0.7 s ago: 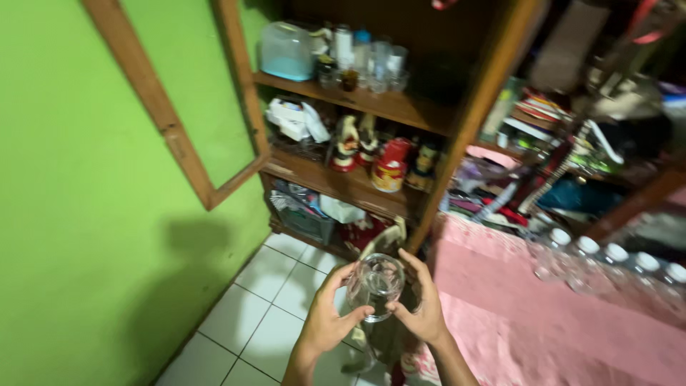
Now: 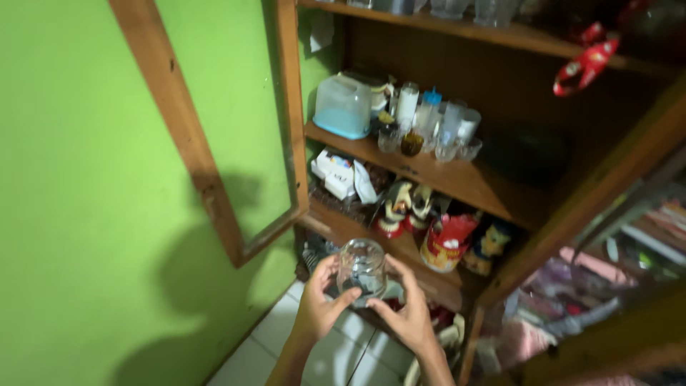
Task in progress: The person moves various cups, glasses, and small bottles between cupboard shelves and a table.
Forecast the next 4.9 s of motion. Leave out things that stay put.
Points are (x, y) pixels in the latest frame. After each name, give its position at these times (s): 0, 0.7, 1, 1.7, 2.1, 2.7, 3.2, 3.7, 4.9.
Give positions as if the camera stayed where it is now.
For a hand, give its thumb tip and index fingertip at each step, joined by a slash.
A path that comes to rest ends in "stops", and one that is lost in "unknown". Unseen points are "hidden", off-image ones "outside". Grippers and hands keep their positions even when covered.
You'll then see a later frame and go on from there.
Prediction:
clear glass jar: (362, 272) (433, 59) outside (443, 6) (445, 5) outside stops
left hand: (359, 292)/(343, 257) (415, 90)/(405, 53) (438, 31)/outside (448, 47)/(444, 20) (451, 48)/(449, 20) (436, 68)/(436, 36) (478, 287)/(492, 281) outside outside
right hand: (367, 303)/(389, 257) (429, 91)/(467, 53) (445, 26)/outside (451, 30)/(477, 7) (455, 30)/(477, 7) (455, 55)/(473, 34) outside outside outside

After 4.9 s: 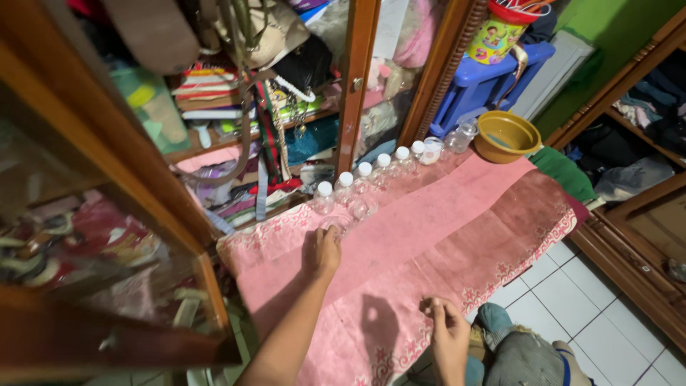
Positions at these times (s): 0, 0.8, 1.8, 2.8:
small clear glass cup: (336, 221) outside outside outside
left hand: (338, 241)/(334, 234) outside outside outside
right hand: (435, 301)/(425, 300) outside outside (14, 195)/(28, 200)

